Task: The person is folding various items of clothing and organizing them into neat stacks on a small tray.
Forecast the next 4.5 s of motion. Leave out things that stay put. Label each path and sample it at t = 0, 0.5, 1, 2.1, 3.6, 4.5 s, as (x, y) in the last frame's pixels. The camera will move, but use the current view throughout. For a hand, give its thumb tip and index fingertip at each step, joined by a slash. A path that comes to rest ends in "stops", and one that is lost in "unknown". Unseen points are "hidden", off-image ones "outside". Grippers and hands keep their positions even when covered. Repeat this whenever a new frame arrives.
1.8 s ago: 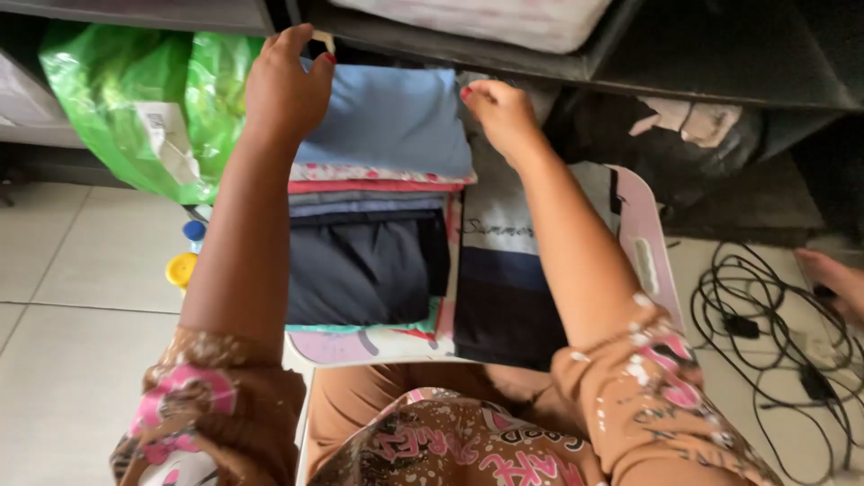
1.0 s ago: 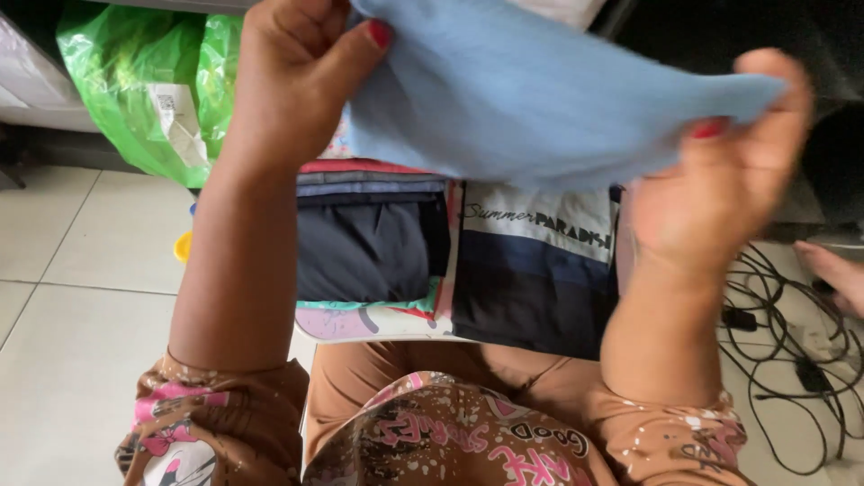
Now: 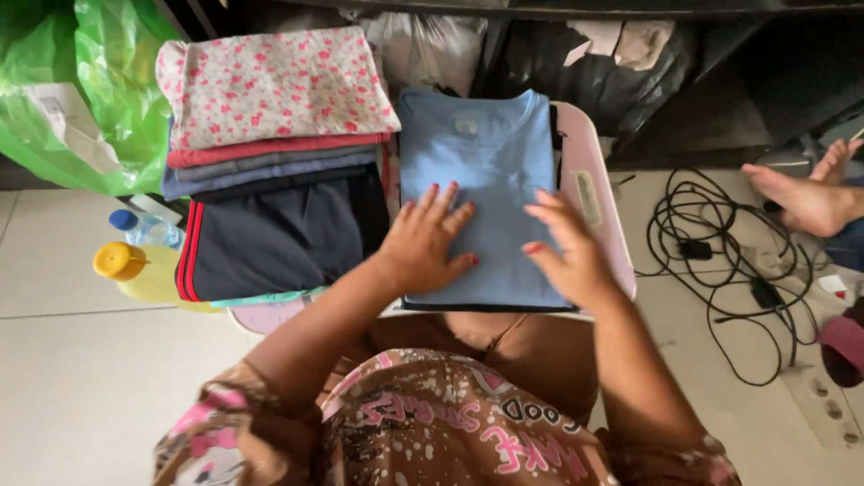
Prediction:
light blue T-shirt: (479, 196) (459, 300) stops
pink floral shirt: (277, 88) (277, 88) (285, 81) (557, 66) (483, 286) (483, 286)
light gray H.O.P.E T-shirt: hidden hidden hidden (231, 106) (288, 85) (522, 112)
left hand: (470, 262)/(467, 207) (316, 65)/(309, 47) (285, 67)/(292, 3) (477, 12)/(448, 4) (313, 96)/(286, 11) (442, 58)/(446, 8)
right hand: (524, 252)/(529, 214) (449, 99)/(443, 88) (364, 46)/(372, 43) unknown

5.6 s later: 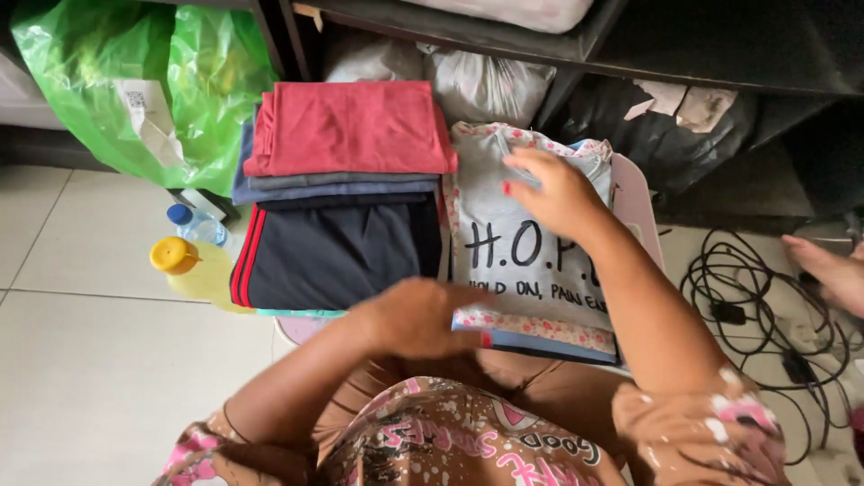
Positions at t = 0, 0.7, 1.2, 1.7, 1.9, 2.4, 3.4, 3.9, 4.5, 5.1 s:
coral red T-shirt: (351, 128) (345, 116) (505, 149) (620, 166) (689, 159) (515, 211) (440, 183) stops
dark gray tic-tac-toe T-shirt: (344, 180) (344, 180) (344, 180) (344, 180) (344, 180) (344, 180) (346, 139) (492, 197) (710, 144) (531, 235)
left hand: (485, 341)/(492, 296) (399, 192)/(383, 130) (342, 131)/(355, 103) (533, 116)/(547, 98) (536, 139)/(553, 113) (523, 289)/(522, 238) (367, 131)/(348, 44) (352, 99)/(350, 69) (515, 96)/(511, 96) (521, 317)/(526, 260)
right hand: (509, 193)/(508, 167) (419, 70)/(424, 64) (733, 114)/(772, 88) outside outside (518, 269)/(527, 225) (412, 93)/(408, 79) (754, 117)/(777, 97) (852, 163)/outside (533, 273)/(540, 229)

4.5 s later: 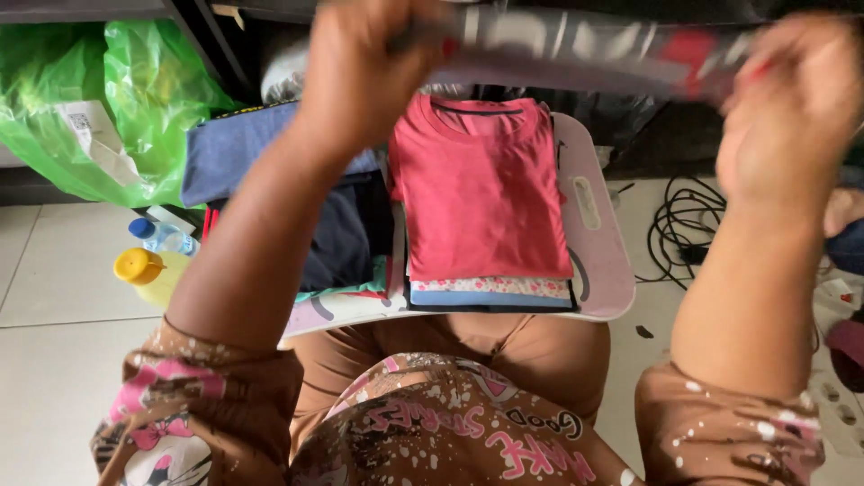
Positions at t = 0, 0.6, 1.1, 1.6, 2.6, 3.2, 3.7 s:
dark gray tic-tac-toe T-shirt: (587, 54) (488, 196) (479, 194) stops
periwinkle blue T-shirt: (257, 153) (257, 153) (257, 153) (219, 98) (568, 46) (475, 178) (477, 178)
black KONCO printed T-shirt: (273, 167) (273, 167) (273, 167) (273, 167) (273, 167) (273, 167) (290, 132)
left hand: (430, 48)/(425, 48) (490, 277)/(487, 220) (326, 145)/(324, 113) (308, 129)/(289, 59) (427, 44)/(421, 17) (460, 278)/(455, 219) (327, 149)/(326, 130)
right hand: (750, 71)/(761, 56) (500, 236)/(502, 193) (379, 112)/(379, 95) (352, 89)/(353, 80) (750, 56)/(769, 47) (493, 242)/(493, 195) (362, 104)/(372, 92)

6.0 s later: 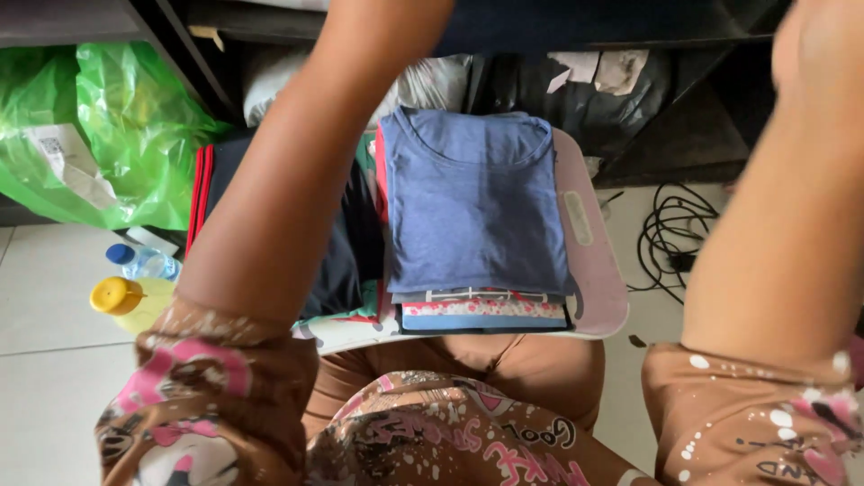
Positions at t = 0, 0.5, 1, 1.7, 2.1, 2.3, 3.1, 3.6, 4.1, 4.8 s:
black KONCO printed T-shirt: (594, 20) (487, 210) (478, 217) (478, 192) (486, 207) (484, 202) (488, 207) (485, 193) (479, 191) (481, 198)
left hand: (474, 14)/outside (489, 202)/(481, 158) (455, 224)/(434, 192) (488, 241)/(479, 196) (439, 327)/(435, 267) (428, 303)/(441, 263) (426, 212)/(431, 207) (435, 132)/(412, 95) (442, 163)/(419, 142) (456, 210)/(433, 178)

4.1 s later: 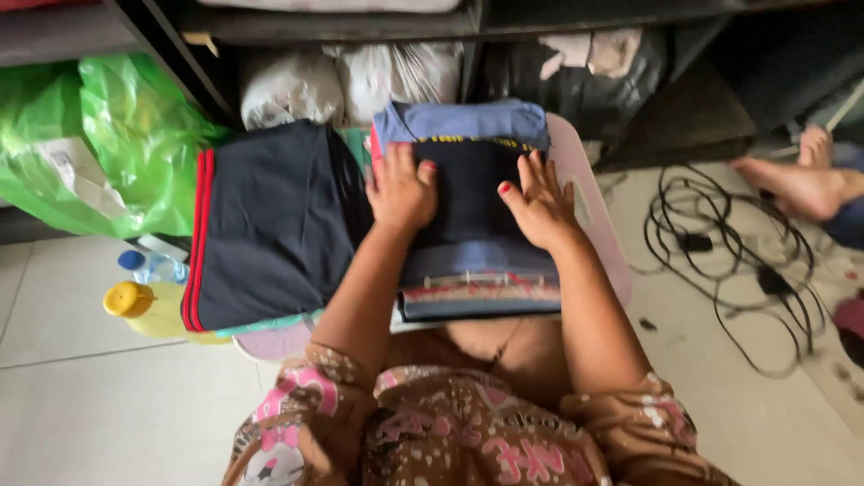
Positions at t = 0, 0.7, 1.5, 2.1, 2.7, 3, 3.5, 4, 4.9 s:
periwinkle blue T-shirt: (473, 257) (473, 257) (473, 257) (473, 257) (473, 257) (473, 257) (473, 257) (473, 257) (491, 185)
black KONCO printed T-shirt: (473, 192) (474, 199) (541, 114) (248, 90) (247, 131) (367, 24) (262, 155) (278, 173) (278, 173)
left hand: (433, 165)/(409, 145) (450, 212)/(425, 181) (466, 282)/(471, 256) (476, 278)/(469, 264) (466, 275)/(453, 264) (469, 276)/(467, 249) (469, 282)/(459, 278) (470, 265)/(461, 225) (422, 249)/(428, 241)
right hand: (501, 185)/(522, 161) (520, 217)/(534, 188) (600, 128)/(570, 119) (293, 181)/(283, 145) (298, 133)/(299, 134) (431, 14)/outside (288, 206)/(279, 166) (462, 220)/(452, 176) (594, 249)/(587, 239)

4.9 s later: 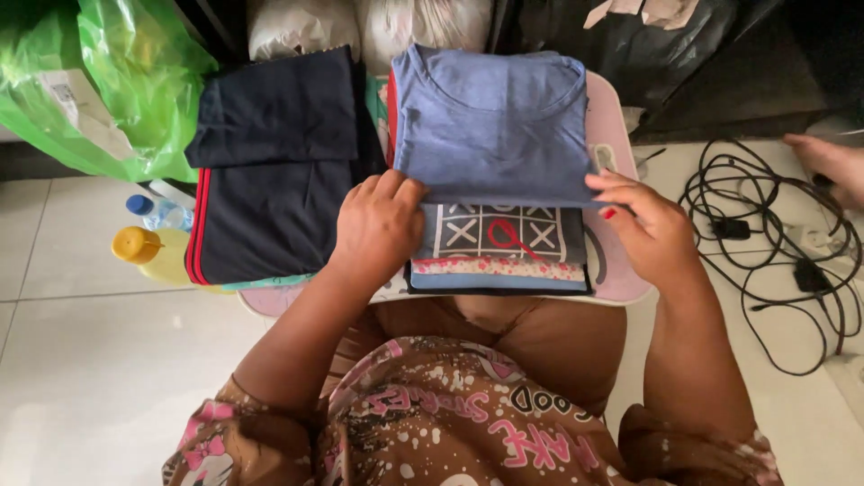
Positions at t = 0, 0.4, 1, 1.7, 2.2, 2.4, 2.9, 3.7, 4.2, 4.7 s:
dark gray tic-tac-toe T-shirt: (499, 232) (499, 232) (499, 232) (499, 232) (499, 232) (499, 232) (499, 232) (491, 137) (504, 158) (479, 156)
periwinkle blue T-shirt: (493, 135) (512, 174) (487, 164) (473, 147) outside outside (258, 85) stops
left hand: (412, 203)/(419, 194) (400, 158)/(399, 118) (487, 143)/(478, 104) (523, 273)/(532, 216) (503, 252)/(500, 186) (500, 249)/(495, 194) (490, 223)/(488, 179) (444, 221)/(444, 199) (422, 144)/(414, 143) (479, 155)/(467, 115)
right hand: (602, 213)/(595, 202) (631, 159)/(641, 142) (481, 152)/(495, 109) (491, 186)/(457, 143) (681, 1)/outside (363, 29)/outside (411, 143)/(408, 111) (587, 192)/(581, 183) (615, 107)/(627, 104) (480, 147)/(491, 116)

